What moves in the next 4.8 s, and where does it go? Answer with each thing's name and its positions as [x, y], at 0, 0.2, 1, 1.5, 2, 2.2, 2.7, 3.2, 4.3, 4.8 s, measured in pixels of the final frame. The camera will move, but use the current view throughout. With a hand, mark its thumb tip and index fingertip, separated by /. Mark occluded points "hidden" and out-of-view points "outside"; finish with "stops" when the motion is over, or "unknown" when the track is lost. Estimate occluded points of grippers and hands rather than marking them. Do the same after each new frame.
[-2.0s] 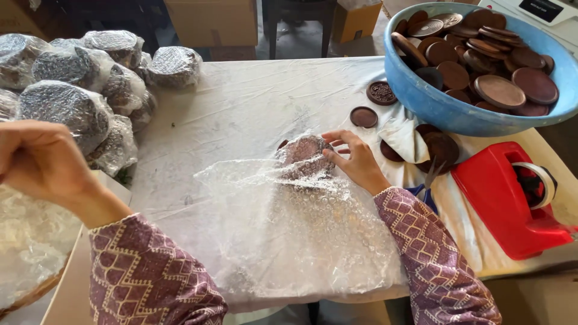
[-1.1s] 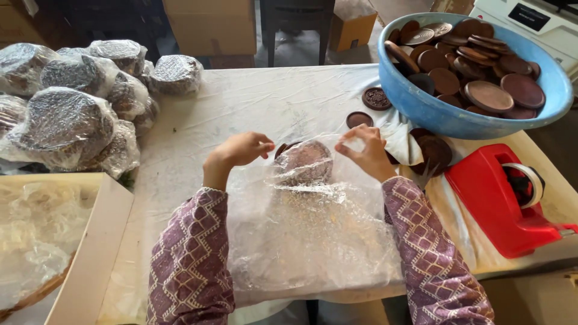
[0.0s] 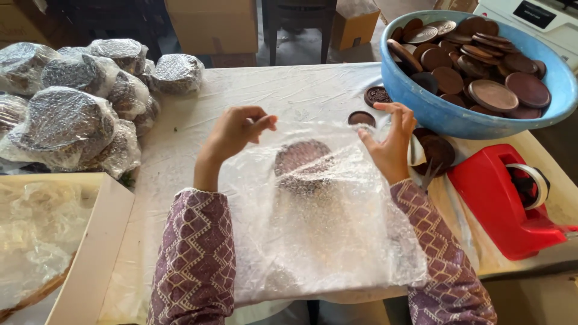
round wooden coaster set in holder: [303, 165] [303, 165] [303, 165] [303, 165] [303, 165] [303, 165] [303, 165] [300, 162] [360, 147] [360, 147]
clear bubble wrap sheet: [318, 209] [312, 212] [311, 213] [304, 207] [281, 192] [276, 188] [233, 192] [232, 185] [252, 187] [260, 180]
left hand: [273, 121]/[272, 126] [280, 119]/[276, 127] [238, 104]/[245, 105] [307, 171]/[295, 147] [285, 155]/[270, 138] [272, 149]/[255, 137] [262, 144]/[237, 128] [251, 169]/[229, 146] [296, 176]/[276, 142] [273, 155]/[248, 133]
right hand: [360, 125]/[378, 107] [332, 158]/[335, 145] [311, 174]/[303, 149] [365, 141]/[362, 131] [347, 145]/[342, 137] [345, 148]/[348, 125] [326, 167]/[323, 137] [288, 189]/[311, 135] [280, 273]/[256, 225] [348, 145]/[356, 141]

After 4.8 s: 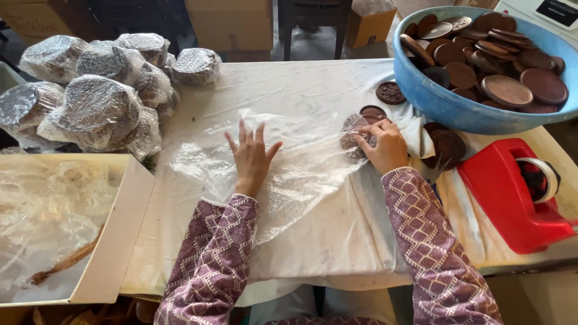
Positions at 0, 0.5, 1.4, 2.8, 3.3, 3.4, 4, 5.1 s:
round wooden coaster set in holder: [366, 137] [367, 137] [377, 120] [340, 134] [336, 138] [335, 141] [324, 143] [338, 162]
clear bubble wrap sheet: [271, 167] [265, 168] [262, 168] [277, 166] [284, 157] [283, 158] [300, 160] [300, 160]
left hand: [283, 144]/[260, 123] [312, 156]/[293, 121] [312, 158]/[294, 122] [296, 136]/[289, 121] [328, 159]/[313, 120] [325, 158]/[317, 133] [325, 155]/[312, 136] [337, 155]/[316, 135]
right hand: [356, 135]/[364, 132] [379, 148]/[387, 120] [360, 142]/[396, 105] [331, 153]/[360, 114] [333, 157]/[358, 115] [330, 162]/[354, 117] [348, 148]/[359, 123] [350, 142]/[342, 136]

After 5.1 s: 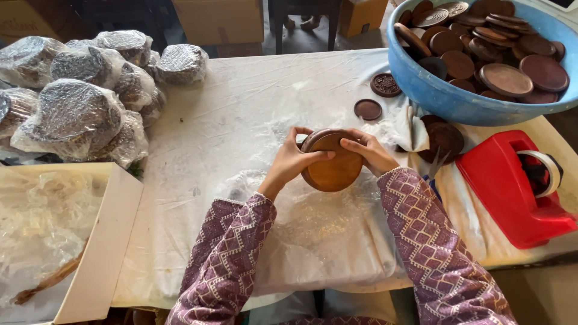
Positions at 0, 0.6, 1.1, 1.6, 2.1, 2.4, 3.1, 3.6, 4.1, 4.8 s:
round wooden coaster set in holder: [331, 160] [340, 154] [336, 156] [316, 154] [312, 150] [310, 149] [318, 159] stops
left hand: [329, 154]/[308, 133] [288, 153]/[283, 161] [317, 149]/[300, 144] [302, 141]/[278, 139] [302, 138]/[284, 136] [301, 138]/[286, 133] [294, 139]/[286, 137] [244, 126]/[216, 108] [342, 179]/[339, 139] [312, 180]/[326, 163]
right hand: [343, 140]/[335, 133] [352, 130]/[347, 133] [354, 131]/[349, 133] [353, 132]/[346, 135] [345, 138]/[342, 143] [345, 139]/[341, 143] [346, 144]/[352, 136] [357, 143]/[369, 126] [358, 132]/[369, 124] [355, 153]/[354, 147]

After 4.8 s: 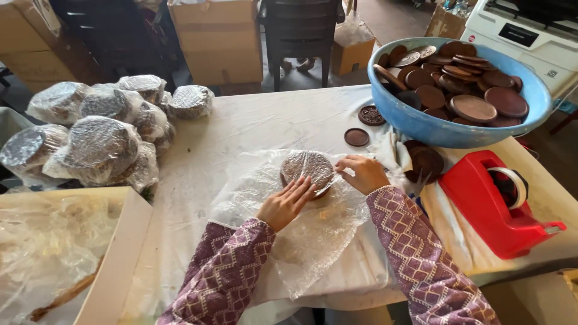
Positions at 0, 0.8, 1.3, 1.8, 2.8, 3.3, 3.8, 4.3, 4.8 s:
round wooden coaster set in holder: [307, 174] [307, 174] [307, 174] [307, 174] [295, 183] stops
clear bubble wrap sheet: [303, 212] [295, 199] [296, 202] [291, 209] [291, 205] [291, 205] [297, 218] [294, 214] [296, 198]
left hand: [301, 199]/[313, 183] [320, 296]/[319, 244] [304, 286]/[299, 236] [235, 236]/[244, 225] [299, 213]/[269, 169] [287, 241]/[264, 195] [243, 310]/[243, 266] [227, 291]/[226, 284] [210, 247]/[210, 243]
right hand: [338, 173]/[337, 168] [350, 122]/[349, 122] [327, 163]/[330, 142] [341, 174]/[341, 176] [317, 209]/[316, 160] [326, 217]/[327, 170] [388, 265]/[371, 221] [397, 245]/[393, 238] [399, 195]/[396, 188]

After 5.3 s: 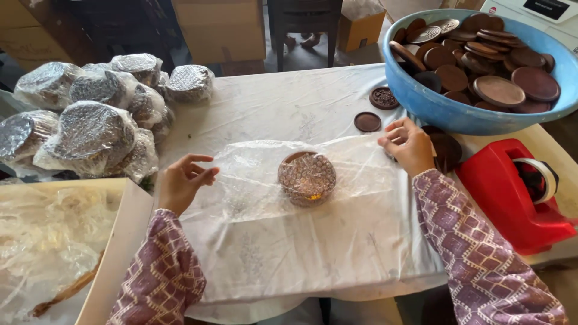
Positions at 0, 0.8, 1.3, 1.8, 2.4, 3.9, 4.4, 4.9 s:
left hand: [215, 171]/[210, 160] [299, 195]/[295, 164] [247, 182]/[236, 162] [265, 149]/[256, 130] [297, 155]/[291, 142] [298, 148]/[290, 153] [301, 168]/[297, 164] [298, 160]/[297, 156]
right hand: [379, 140]/[387, 132] [315, 193]/[312, 173] [305, 202]/[300, 164] [304, 206]/[300, 167] [304, 205]/[301, 166] [305, 203]/[302, 166] stops

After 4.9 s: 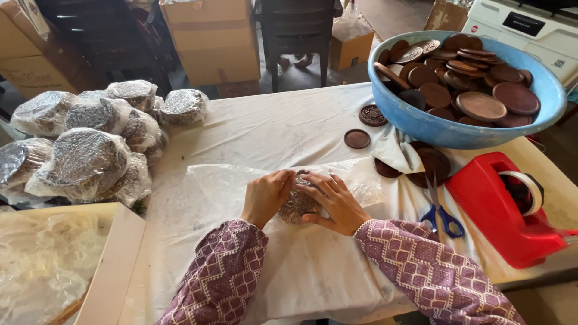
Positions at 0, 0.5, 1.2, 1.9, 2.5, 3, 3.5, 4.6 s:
clear bubble wrap sheet: [289, 192] [293, 199] [295, 202] [293, 203] [296, 199] [296, 202] [295, 209] [297, 190]
left hand: [291, 178]/[291, 174] [300, 188]/[298, 185] [299, 184]/[298, 182] [294, 176]/[295, 172] [284, 156]/[287, 154] [292, 169]/[292, 166] [292, 220]/[275, 180] [223, 190]/[219, 177]
right hand: [303, 218]/[300, 184] [302, 234]/[304, 187] [306, 245]/[302, 188] [306, 247]/[297, 186] [306, 253]/[293, 193] [308, 225]/[305, 180] [329, 188]/[327, 183] [365, 178]/[363, 167]

